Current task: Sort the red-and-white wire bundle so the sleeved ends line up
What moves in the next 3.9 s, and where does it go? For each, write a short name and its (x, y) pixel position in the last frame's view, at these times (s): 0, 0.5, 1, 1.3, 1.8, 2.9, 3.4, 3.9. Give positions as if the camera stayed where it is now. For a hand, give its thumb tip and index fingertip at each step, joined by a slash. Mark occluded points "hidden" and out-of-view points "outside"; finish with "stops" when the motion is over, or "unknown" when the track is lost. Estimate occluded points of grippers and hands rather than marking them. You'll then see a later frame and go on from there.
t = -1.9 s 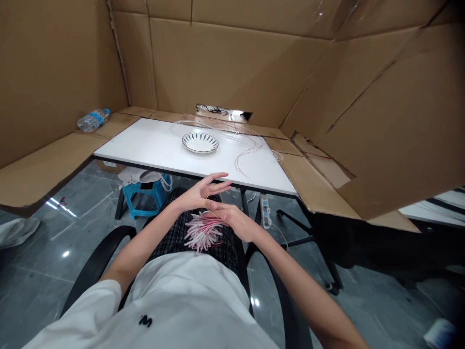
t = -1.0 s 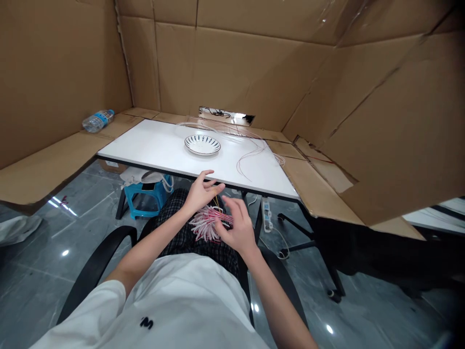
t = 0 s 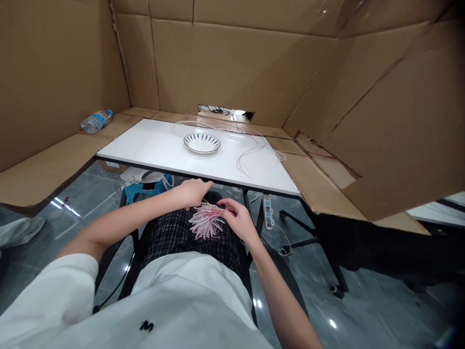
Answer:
red-and-white wire bundle: (211, 218) (206, 220) (210, 215) (209, 212) (211, 247) (209, 236) (209, 219) (220, 217)
left hand: (195, 201)/(213, 183) (202, 224)/(226, 181) (206, 230)/(218, 183) (208, 230)/(218, 188) (215, 250)/(237, 202) (213, 246)/(225, 197) (207, 241)/(214, 198) (216, 234)/(223, 214)
right hand: (222, 212)/(217, 206) (208, 211)/(209, 214) (217, 209)/(222, 219) (220, 209)/(220, 218) (218, 222)/(227, 228) (214, 227)/(221, 229) (216, 226)/(220, 229) (227, 215)/(226, 221)

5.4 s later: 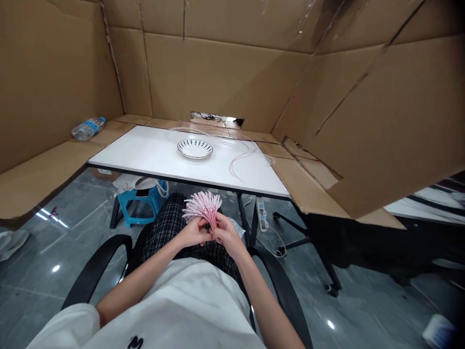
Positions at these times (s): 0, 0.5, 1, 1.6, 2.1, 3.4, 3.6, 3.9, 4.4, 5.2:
red-and-white wire bundle: (206, 209) (202, 209) (217, 203) (204, 207) (201, 206) (198, 209) (194, 204) (188, 204) (185, 197) (195, 209)
left hand: (220, 238)/(215, 229) (211, 224)/(212, 224) (205, 218)/(210, 215) (213, 217)/(214, 214) (208, 208)/(213, 211) (203, 209)/(213, 216) (204, 207)/(209, 209) (207, 209)/(201, 211) (199, 206)/(195, 205) (189, 192)/(190, 197)
right hand: (212, 233)/(204, 222) (209, 230)/(205, 219) (220, 211)/(224, 200) (211, 215)/(214, 208) (208, 216)/(211, 209) (204, 216)/(207, 211) (201, 218)/(207, 206) (199, 220)/(206, 204) (196, 215)/(198, 204) (195, 215)/(195, 200)

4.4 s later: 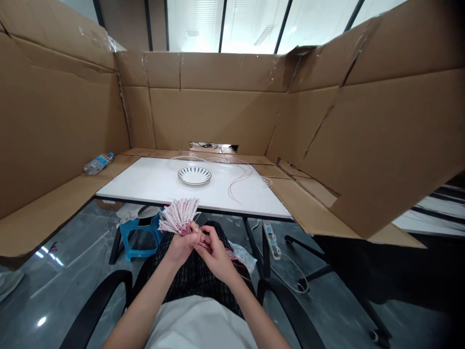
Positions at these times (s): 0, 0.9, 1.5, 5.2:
red-and-white wire bundle: (185, 225) (195, 236) (196, 240) (160, 244)
left hand: (198, 233)/(195, 232) (189, 219)/(190, 224) (202, 231)/(202, 232) unknown
right hand: (197, 244)/(199, 231) (196, 243)/(195, 228) (199, 246)/(196, 229) (220, 271)/(211, 260)

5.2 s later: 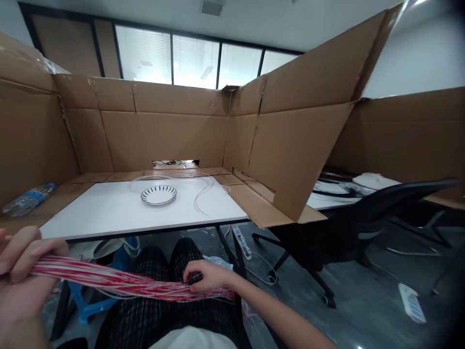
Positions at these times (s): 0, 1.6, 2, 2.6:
red-and-white wire bundle: (124, 283) hidden hidden (120, 251)

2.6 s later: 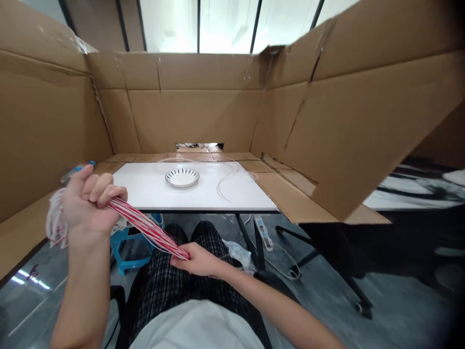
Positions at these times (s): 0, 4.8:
red-and-white wire bundle: (145, 227) (272, 165)
left hand: (95, 170)/(83, 197) (238, 162)/(238, 162)
right hand: (172, 265)/(177, 267) (284, 177)/(289, 174)

